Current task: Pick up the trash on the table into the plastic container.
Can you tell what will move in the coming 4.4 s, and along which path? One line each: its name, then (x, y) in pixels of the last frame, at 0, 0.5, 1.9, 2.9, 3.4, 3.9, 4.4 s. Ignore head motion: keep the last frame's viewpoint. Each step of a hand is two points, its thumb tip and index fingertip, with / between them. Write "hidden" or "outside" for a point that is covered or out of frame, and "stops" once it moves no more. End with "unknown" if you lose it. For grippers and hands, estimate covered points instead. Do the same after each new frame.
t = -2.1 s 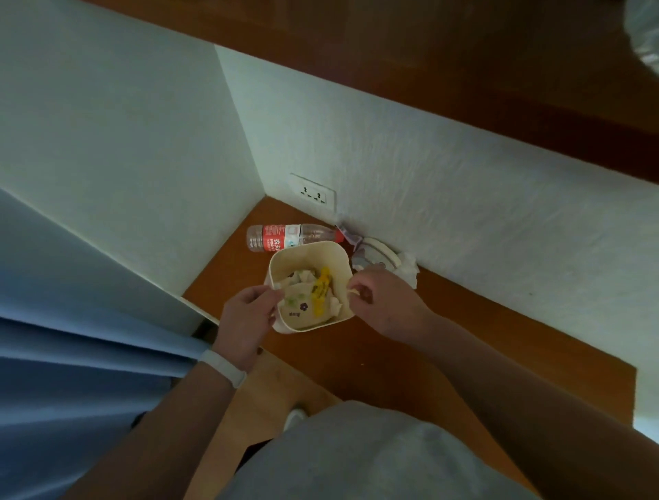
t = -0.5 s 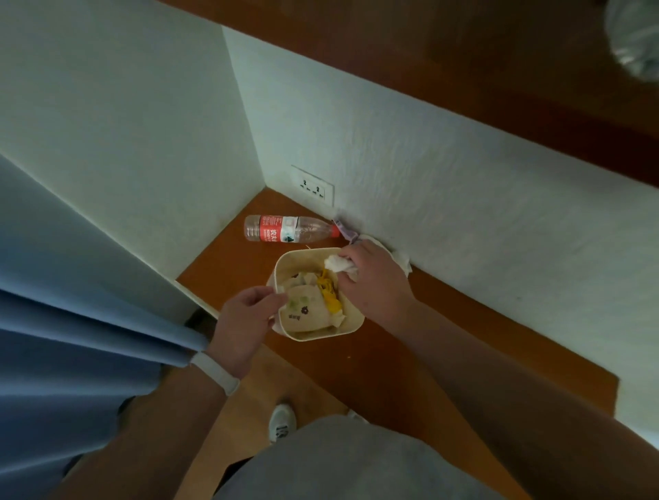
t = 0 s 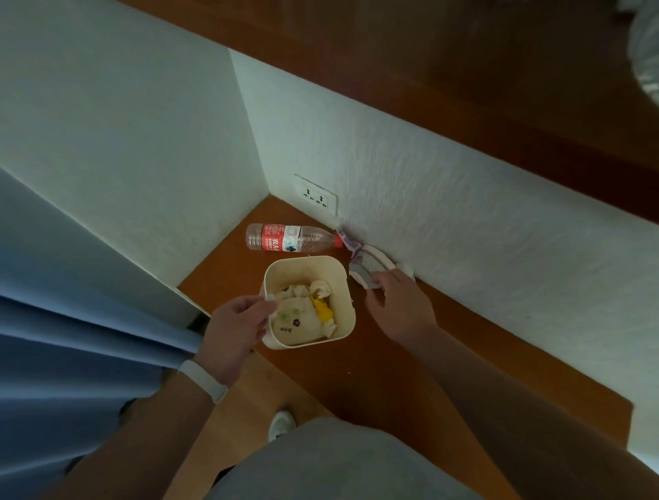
cream plastic container: (308, 301) (304, 295) (292, 296) (263, 274) (257, 272) (255, 261) (290, 262)
thin wooden stick: (343, 288) (343, 288) hidden (321, 277) (321, 285) (304, 253) (315, 285)
crumpled white tissue ball: (320, 289) (316, 283) hidden (274, 261) (268, 260) (263, 248) (300, 249)
white tissue sheet: (407, 271) (396, 285) (307, 293) (266, 283) (261, 285) (255, 276) (287, 281)
left hand: (273, 302)/(276, 301) (270, 297)/(272, 299) (264, 293)/(267, 293) (229, 277)/(232, 276) (222, 275)/(226, 275) (225, 259)/(227, 259) (260, 261)/(261, 259)
right hand: (370, 287)/(374, 273) (393, 298)/(403, 279) (303, 289)/(312, 270) (336, 289)/(337, 289) (335, 304)/(340, 305) (343, 283)/(345, 285) (335, 291)/(336, 292)

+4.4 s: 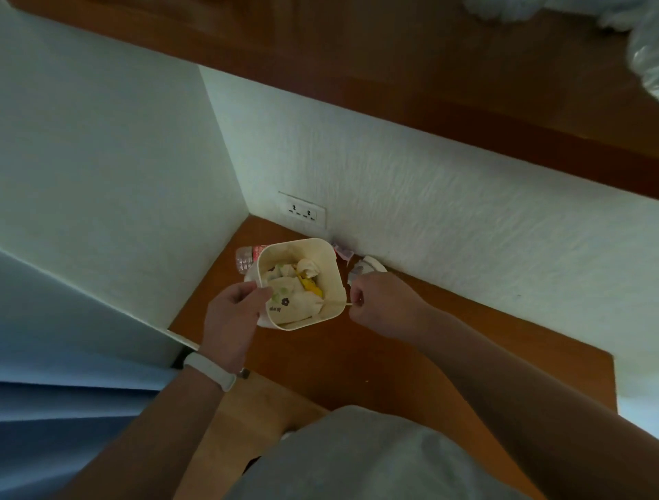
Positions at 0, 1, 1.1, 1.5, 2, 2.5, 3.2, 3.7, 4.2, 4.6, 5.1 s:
cream plastic container: (300, 283) (321, 294) (322, 293) (332, 296) (334, 312) (342, 318) (316, 308) (312, 308) (326, 303) (323, 312) (309, 300)
flattened paper cup: (367, 267) (367, 267) (367, 267) (367, 267) (367, 267) (365, 270) (363, 275) (356, 263) (326, 279) (304, 287) (291, 281)
thin wooden stick: (334, 302) (369, 308) (371, 306) (382, 311) (386, 331) (395, 333) (367, 317) (363, 318) (362, 314) (362, 311) (361, 308)
crumpled white tissue ball: (308, 268) (326, 281) (329, 280) (339, 282) (341, 296) hidden hidden hidden hidden hidden hidden
crumpled white tissue: hidden hidden hidden (398, 310) (387, 289) (341, 291) (315, 294) (311, 293) hidden hidden hidden
left hand: (269, 288)/(270, 285) (291, 302)/(292, 303) (294, 302)/(294, 301) (301, 306)/(302, 306) (305, 320)/(303, 319) (308, 324)/(309, 324) (284, 321)/(286, 321) (278, 319)/(279, 318) (291, 309)/(293, 310) (289, 313)/(292, 317) (273, 306)/(278, 310)
right hand: (352, 305)/(354, 306) (374, 292)/(375, 286) (389, 294)/(391, 287) (402, 321)/(404, 302) (393, 295)/(390, 292) (347, 291)/(342, 272) (354, 282)/(382, 259) (375, 263)/(373, 260) (351, 278)/(347, 279) (319, 288)/(316, 279) (361, 277)/(361, 261)

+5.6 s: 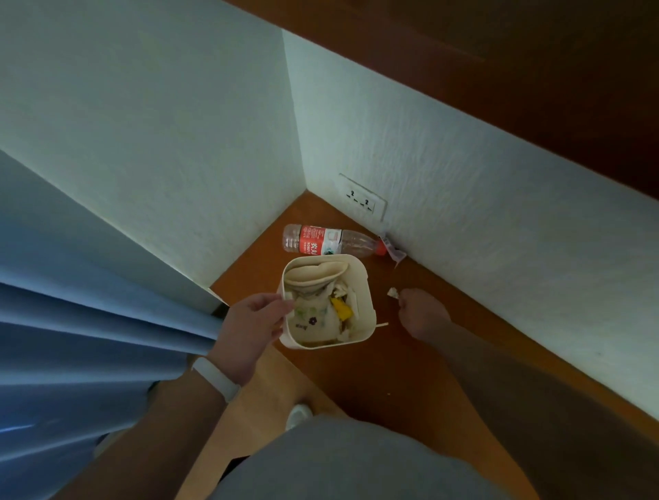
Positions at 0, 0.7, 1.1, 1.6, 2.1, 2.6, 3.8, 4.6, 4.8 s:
cream plastic container: (327, 301) (302, 308) (301, 288) (311, 273) (306, 269) (293, 273) (298, 277) (295, 283) (277, 280)
flattened paper cup: (315, 275) (293, 279) (290, 262) (300, 248) (295, 245) (285, 248) (286, 253) (283, 259) (264, 254)
purple snack wrapper: (393, 248) (393, 248) (393, 248) (393, 248) (393, 248) (393, 248) (385, 236) (287, 310) (268, 305)
thin wooden stick: (381, 325) (352, 341) (350, 315) (361, 297) (355, 294) (341, 297) (347, 299) (344, 306) (328, 299)
small white paper piece: (381, 285) (317, 305) (312, 296) (322, 280) (316, 278) (303, 281) (307, 284) (304, 290) (288, 285)
tiny white paper scrap: (393, 293) (393, 293) (393, 293) (390, 294) (355, 253) hidden hidden hidden hidden
left hand: (289, 300)/(293, 301) (268, 299)/(271, 300) (266, 285)/(270, 286) (276, 274)/(279, 274) (271, 267)/(275, 268) (260, 269)/(263, 269) (261, 278)/(265, 277) (260, 284)/(262, 284) (239, 282)/(244, 284)
right hand: (404, 305)/(401, 304) (314, 293)/(314, 284) (394, 303)/(394, 298) (388, 296)/(387, 291) (352, 255)/(352, 249) (331, 273)/(334, 258) (386, 246)/(388, 253) (351, 251)/(356, 245) (337, 249)/(343, 241)

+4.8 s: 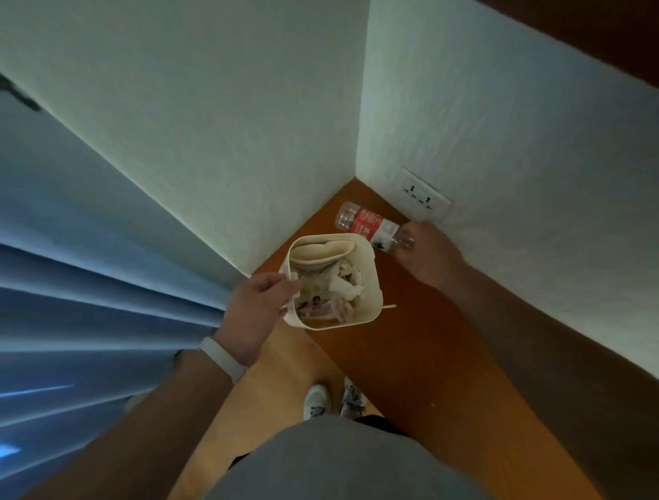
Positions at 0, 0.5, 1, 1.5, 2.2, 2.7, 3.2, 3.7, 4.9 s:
cream plastic container: (334, 281) (325, 271) (330, 269) (327, 303) (331, 308) (417, 341) (640, 481) outside outside
plastic bottle with red label: (377, 228) (369, 224) (385, 238) (338, 310) (365, 305) (448, 337) outside outside outside
flattened paper cup: (321, 253) (311, 246) (311, 234) (329, 270) (321, 275) (407, 305) (634, 437) outside outside
purple snack wrapper: (323, 308) (318, 299) (324, 290) (319, 336) hidden hidden hidden hidden hidden
thin wooden stick: (388, 307) (381, 292) (387, 287) hidden hidden hidden hidden hidden hidden
small white paper piece: (345, 289) (339, 277) (342, 271) hidden hidden hidden hidden hidden hidden
left hand: (294, 281)/(299, 283) (284, 276)/(290, 277) (300, 258)/(302, 263) (297, 297)/(301, 295) (298, 301)/(300, 296) (382, 340)/(379, 334) (584, 461)/(562, 443) outside outside
right hand: (392, 249)/(399, 241) (382, 251)/(393, 225) (405, 281)/(414, 230) (344, 337)/(356, 289) (398, 362)/(434, 320) (417, 415)/(474, 373) outside outside outside

